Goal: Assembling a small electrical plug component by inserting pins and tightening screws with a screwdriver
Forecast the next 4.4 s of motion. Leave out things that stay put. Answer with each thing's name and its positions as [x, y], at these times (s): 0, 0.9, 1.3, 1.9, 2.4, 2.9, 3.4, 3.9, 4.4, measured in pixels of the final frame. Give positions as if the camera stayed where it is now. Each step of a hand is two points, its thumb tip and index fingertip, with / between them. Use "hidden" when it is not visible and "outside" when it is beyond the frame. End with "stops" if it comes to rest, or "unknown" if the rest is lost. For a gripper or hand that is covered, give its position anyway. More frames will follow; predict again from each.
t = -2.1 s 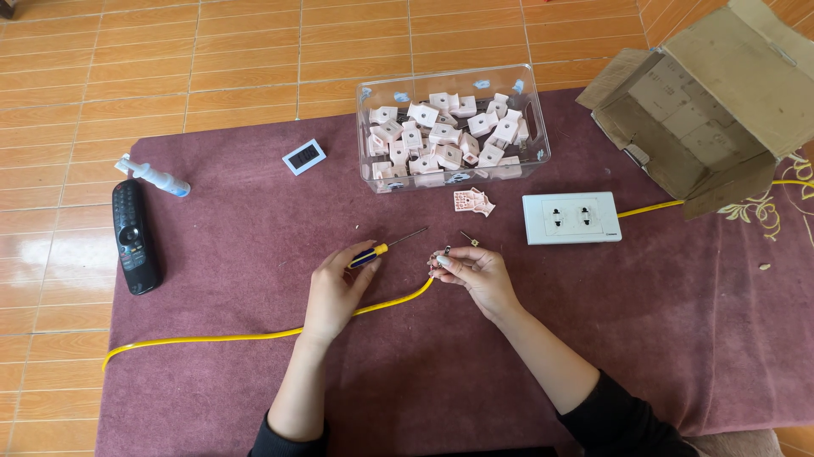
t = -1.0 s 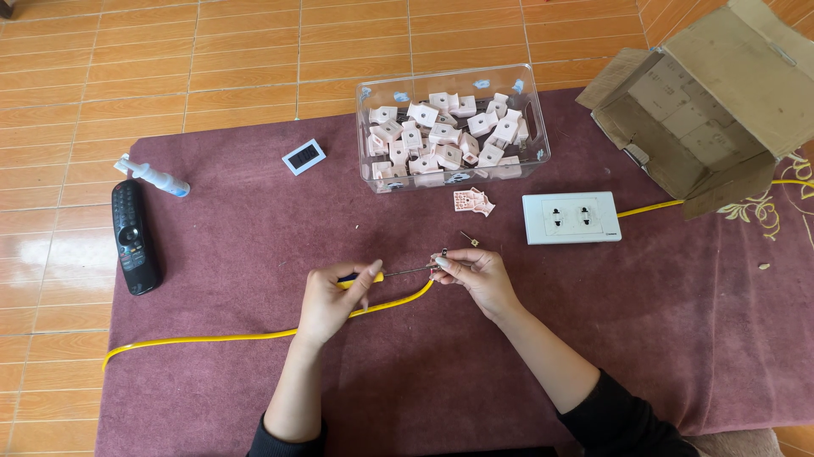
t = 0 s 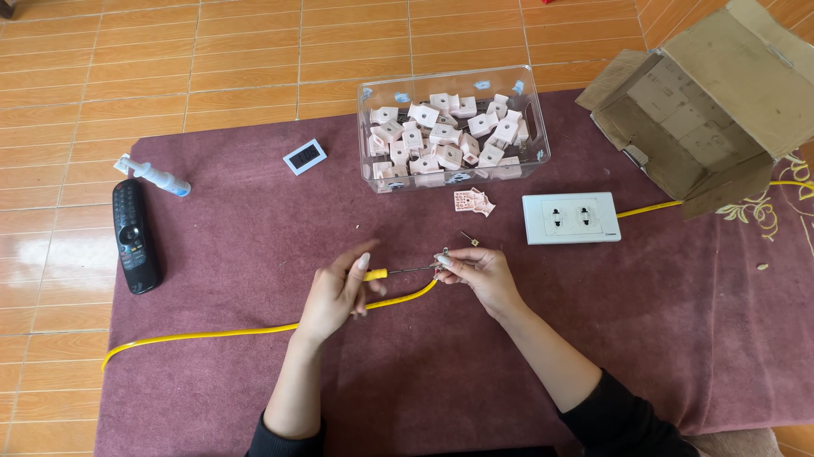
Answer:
yellow and blue screwdriver: [380, 273] [407, 315] [410, 311] [409, 310] [403, 306] stops
metal plug pin: [441, 259] [447, 272] [450, 273] [447, 266] [440, 260] stops
pink plug casing half: [464, 201] [464, 201] [464, 201] [464, 201] [464, 201] [464, 201] [464, 201] [468, 214] [469, 224]
left hand: [377, 270]/[376, 240] [424, 292]/[426, 276] [418, 288]/[425, 278] [417, 289]/[429, 270] [407, 286]/[428, 265] stops
right hand: [446, 263]/[444, 254] [446, 267]/[443, 261] [448, 269]/[445, 261] [452, 266]/[449, 259] [453, 264]/[448, 248] [439, 290]/[428, 280] [449, 261]/[449, 236] [461, 254]/[455, 234] [476, 249]/[466, 236]

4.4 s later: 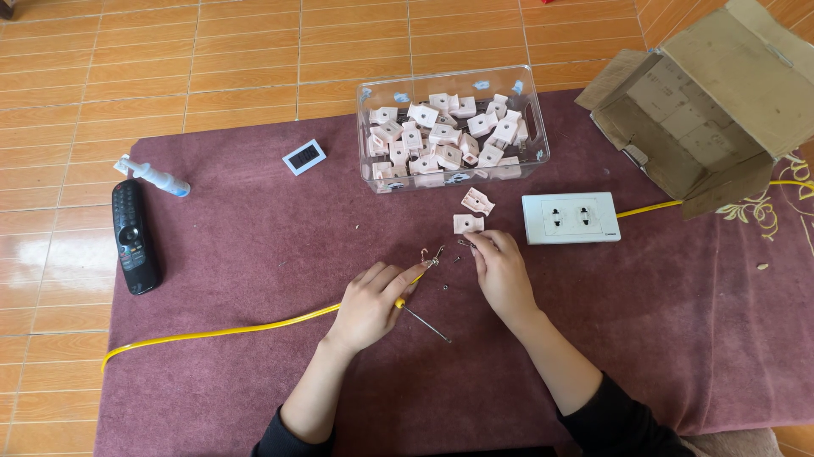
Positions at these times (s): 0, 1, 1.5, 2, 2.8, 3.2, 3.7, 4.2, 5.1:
yellow and blue screwdriver: [402, 305] [404, 308] [403, 310] [402, 311] [404, 314] [404, 317] [407, 322] [405, 316] [404, 312]
metal plug pin: [438, 255] [442, 262] [448, 267] [446, 271] [449, 278] [455, 282] [461, 287] [454, 282] [443, 274]
metal plug pin: [466, 244] [442, 248] [451, 246] [447, 249] [439, 266] [441, 271] [438, 271] [438, 266] [434, 265]
left hand: [407, 283]/[426, 264] [407, 286]/[429, 266] [406, 291]/[431, 272] [403, 290]/[432, 272] [406, 293]/[435, 279] [409, 298]/[436, 286] [413, 305]/[437, 293] [409, 306]/[432, 290] [413, 297]/[428, 283]
right hand: [476, 248]/[465, 235] [448, 247]/[445, 239] [455, 251]/[451, 243] [452, 251]/[450, 244] [441, 265]/[436, 259] [443, 268]/[438, 262] [440, 266]/[435, 261] [440, 260]/[435, 256] [433, 259]/[431, 251]

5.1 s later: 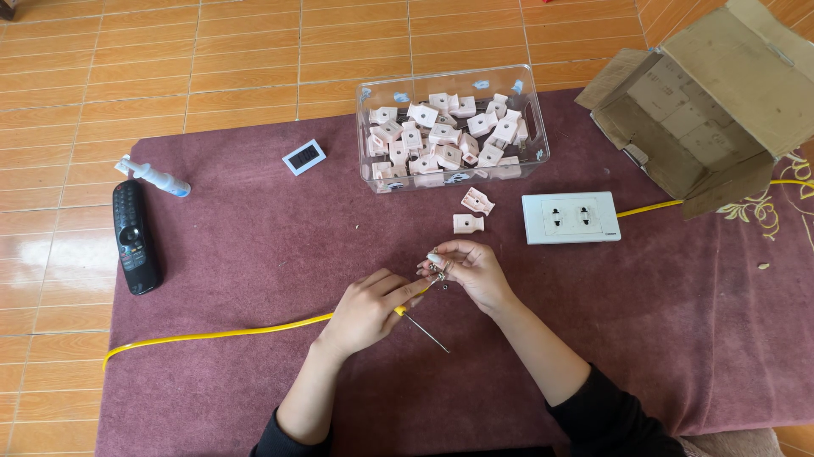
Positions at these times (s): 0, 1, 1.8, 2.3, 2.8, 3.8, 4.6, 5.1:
yellow and blue screwdriver: [403, 312] [395, 302] [380, 291] [377, 267] [369, 275] [373, 269] [372, 269] [364, 257]
metal plug pin: [443, 274] [423, 291] [428, 276] [440, 258] [439, 262] [440, 258] stops
metal plug pin: [434, 265] [417, 275] [423, 265] [435, 248] stops
left hand: [412, 297]/[427, 284] [411, 287]/[406, 279] [403, 285]/[398, 271] [388, 280]/[384, 263] [375, 275]/[377, 274] [374, 272]/[381, 259] [375, 273]/[382, 253] [364, 262]/[365, 240]
right hand: [432, 259]/[431, 251] [421, 277]/[419, 270] [428, 267]/[426, 258] [441, 248]/[442, 238] stops

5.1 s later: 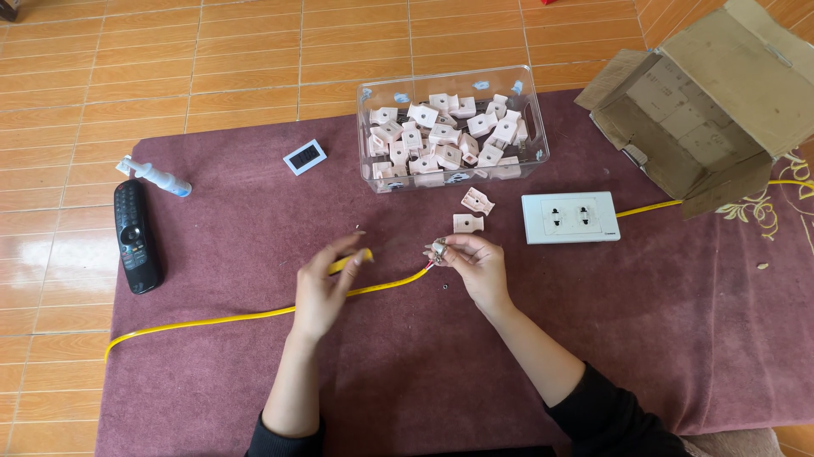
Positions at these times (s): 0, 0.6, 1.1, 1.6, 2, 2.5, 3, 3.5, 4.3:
yellow and blue screwdriver: [364, 256] [345, 245] stops
yellow electrical cable: [270, 314] [269, 316] [268, 318] [267, 317] [267, 316] [284, 332] [278, 341] stops
metal plug pin: [441, 255] [439, 261] [406, 225] [402, 221] [406, 220] [477, 287] [441, 236] [435, 233] [441, 239]
metal plug pin: [434, 248] [431, 257] [398, 225] [395, 222] [399, 221] [471, 290] [433, 238] [427, 234] [433, 239]
pink plug casing half: [468, 223] [468, 223] [468, 223] [464, 251] [461, 259] [461, 259] [461, 259] [461, 259] [464, 266]
pink plug casing half: [477, 202] [477, 202] [468, 204] [449, 240] [464, 235] [466, 229] [455, 240] [475, 219] [482, 215]
left hand: [364, 262]/[365, 240] [407, 284]/[408, 279] [401, 277]/[391, 276] [395, 270]/[386, 271] [396, 273]/[391, 266] [439, 315]/[447, 305] [426, 294]/[430, 279] stops
right hand: [442, 248]/[442, 240] [439, 252]/[439, 242] [445, 240]/[460, 207] [442, 252]/[442, 232] [451, 243]/[451, 230] [460, 235]/[461, 216] [447, 246]/[444, 222] [469, 235]/[477, 204] [467, 282]/[453, 255]

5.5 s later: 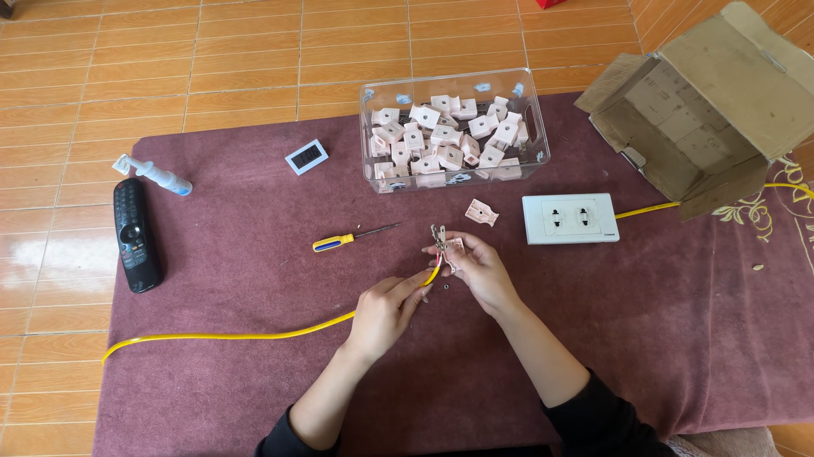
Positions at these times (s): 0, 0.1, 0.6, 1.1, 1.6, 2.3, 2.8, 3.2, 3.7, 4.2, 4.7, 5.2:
yellow electrical cable: [277, 336] [277, 338] [277, 341] [277, 342] [275, 341] [274, 340] [267, 351] [267, 354] [267, 336] [280, 318] [272, 339] [272, 336]
metal plug pin: [443, 236] [442, 237] [441, 239] [444, 243] [444, 251] [442, 254] [421, 275] [421, 280] [436, 254] [468, 225] [440, 251] [439, 251]
metal plug pin: [435, 236] [435, 237] [434, 239] [436, 242] [436, 248] [429, 250] [410, 273] [411, 275] [426, 253] [458, 222] [430, 249] [429, 249]
pink plug casing half: [454, 248] [453, 247] [453, 245] [445, 248] [440, 253] [436, 259] [415, 281] [415, 285] [430, 265] [462, 231] [435, 261] [432, 261]
pink plug casing half: [481, 213] [481, 213] [481, 213] [481, 213] [481, 213] [481, 213] [481, 213] [481, 213] [481, 213] [476, 210] [413, 258] [385, 253]
left hand: [422, 292]/[429, 276] [423, 291]/[430, 277] [420, 290]/[428, 277] [420, 289]/[426, 276] [418, 288]/[423, 278] [416, 291]/[419, 280] [403, 273]/[406, 265] [404, 273]/[407, 270] [421, 291]/[412, 263] [391, 280]/[395, 266] [410, 289]/[407, 258] [384, 270]/[372, 244]
right hand: [451, 244]/[442, 234] [444, 253]/[440, 234] [441, 255]/[444, 232] [440, 260]/[435, 231] [430, 262]/[431, 238] [429, 260]/[425, 244] [411, 285]/[400, 272] [409, 291]/[401, 281] [422, 265]/[414, 254] [458, 232]/[467, 230] [433, 261]/[430, 256] [427, 261]/[419, 259]

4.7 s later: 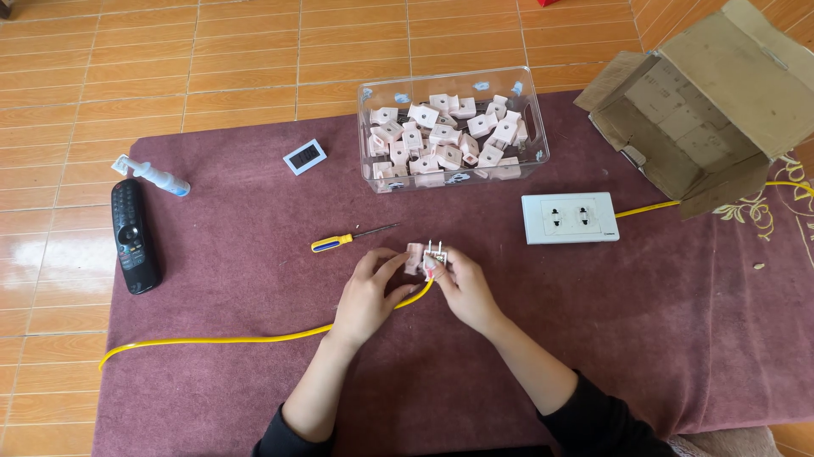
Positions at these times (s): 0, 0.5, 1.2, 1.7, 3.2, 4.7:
pink plug casing half: [435, 260] [432, 260] [431, 260] [427, 266] [426, 286] [432, 274]
pink plug casing half: [413, 258] [385, 253] [374, 262] [383, 260] [423, 275] [421, 276]
left hand: [410, 289]/[407, 258] [384, 270]/[372, 243] [391, 282]/[370, 259] [397, 278]/[382, 242] [422, 291]/[430, 275] [423, 295]/[424, 269]
right hand: [433, 261]/[430, 255] [427, 260]/[419, 258] stops

